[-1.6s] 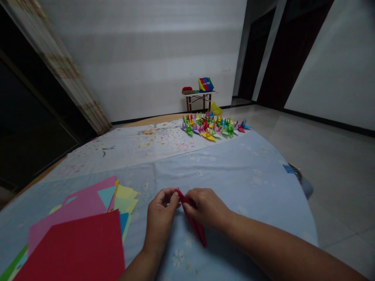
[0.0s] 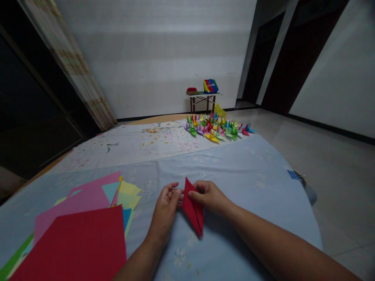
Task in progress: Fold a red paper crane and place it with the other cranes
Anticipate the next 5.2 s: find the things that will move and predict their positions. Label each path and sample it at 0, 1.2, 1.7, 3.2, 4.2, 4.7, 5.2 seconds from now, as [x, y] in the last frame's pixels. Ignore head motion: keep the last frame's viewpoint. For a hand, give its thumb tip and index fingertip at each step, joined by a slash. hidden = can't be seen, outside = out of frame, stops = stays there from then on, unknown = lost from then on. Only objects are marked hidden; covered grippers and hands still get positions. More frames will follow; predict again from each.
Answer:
red folded origami paper: [193, 208] [197, 200] stops
left hand: [181, 189]/[178, 184] [195, 215]/[197, 198] [201, 220]/[200, 200] [204, 220]/[203, 203] [203, 222]/[203, 202] [226, 266]/[209, 224] [215, 232]/[203, 205]
right hand: [188, 195]/[190, 197] [195, 190]/[198, 184] [195, 190]/[198, 179] [193, 178]/[199, 177] [190, 189]/[197, 183] stops

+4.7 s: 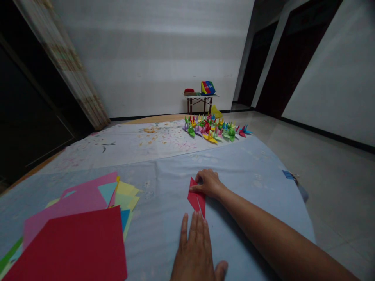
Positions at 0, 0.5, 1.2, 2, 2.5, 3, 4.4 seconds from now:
left hand: [227, 264]/[209, 224] [216, 231]/[203, 205] [212, 229]/[203, 204] [214, 228]/[204, 202] [214, 227]/[205, 203] [195, 217]/[204, 204] [191, 208]/[193, 203]
right hand: [189, 188]/[197, 183] [190, 188]/[197, 183] [193, 183]/[200, 178] [200, 191]/[206, 183] [195, 187]/[201, 181] [203, 185]/[193, 175] [196, 208]/[195, 204]

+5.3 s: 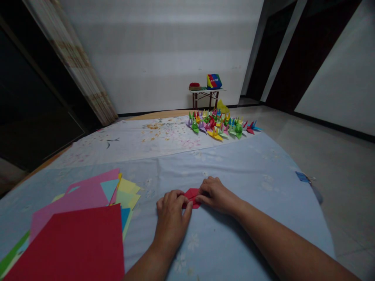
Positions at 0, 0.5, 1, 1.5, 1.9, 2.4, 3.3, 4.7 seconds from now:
left hand: [189, 204]/[190, 206] [189, 203]/[188, 204] [187, 205]/[189, 204] [187, 205]/[189, 204] [186, 205]/[188, 204] [185, 205]/[190, 198] [193, 212]/[194, 197] [192, 212]/[194, 206]
right hand: [196, 199]/[201, 200] [196, 200]/[201, 198] [195, 202]/[200, 198] [204, 197]/[208, 196] [196, 200]/[203, 195] [204, 193]/[206, 193] [200, 205]/[200, 196] [197, 201]/[192, 202]

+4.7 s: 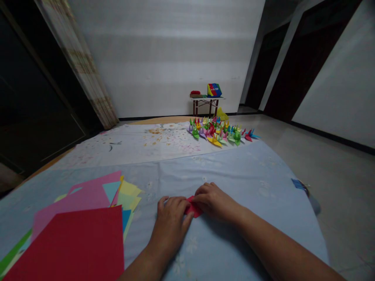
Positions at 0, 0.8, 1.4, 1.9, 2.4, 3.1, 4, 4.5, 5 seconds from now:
left hand: [192, 214]/[194, 208] [190, 211]/[192, 204] [189, 210]/[192, 209] [187, 205]/[188, 209] [190, 207]/[190, 208] [189, 206]/[189, 208] [187, 208]/[190, 196] stops
right hand: [197, 204]/[191, 205] [196, 212]/[191, 199] [196, 210]/[195, 207] [195, 203]/[198, 206] [194, 207]/[195, 206] [194, 205]/[196, 204] [198, 202]/[197, 199] [198, 195]/[200, 189] [201, 201]/[202, 192]

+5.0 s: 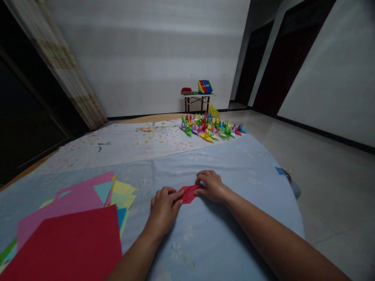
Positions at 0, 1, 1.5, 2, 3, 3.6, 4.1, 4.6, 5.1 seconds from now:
left hand: [179, 201]/[184, 192] [181, 194]/[182, 191] [181, 194]/[184, 192] [181, 206]/[185, 205] [183, 204]/[185, 206] [182, 201]/[181, 205] [189, 217]/[188, 202] [187, 216]/[188, 205] [189, 216]/[188, 207]
right hand: [196, 194]/[196, 185] [190, 200]/[190, 188] [192, 192]/[191, 188] [192, 202]/[192, 200] [189, 201]/[191, 201] [189, 199]/[193, 199] [189, 199]/[193, 198] [193, 196]/[196, 194] [191, 195]/[195, 190]

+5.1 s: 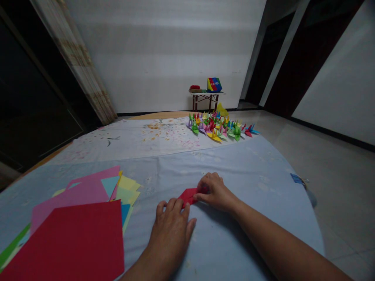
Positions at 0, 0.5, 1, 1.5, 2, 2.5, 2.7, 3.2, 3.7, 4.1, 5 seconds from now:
left hand: [193, 219]/[193, 209] [190, 216]/[186, 217] [190, 209]/[187, 205] [183, 206]/[188, 195] [186, 207]/[191, 198] [189, 209]/[192, 202] [190, 209]/[191, 209] [188, 206]/[190, 210] [189, 203]/[188, 208] [188, 203]/[186, 208] [187, 202]/[185, 204]
right hand: [196, 196]/[200, 191] [198, 198]/[200, 194] [195, 202]/[198, 195] [200, 201]/[194, 192] [195, 207]/[193, 202] [196, 208]/[194, 205] [197, 208]/[195, 205] [196, 206]/[196, 205] [194, 201]/[197, 203] stops

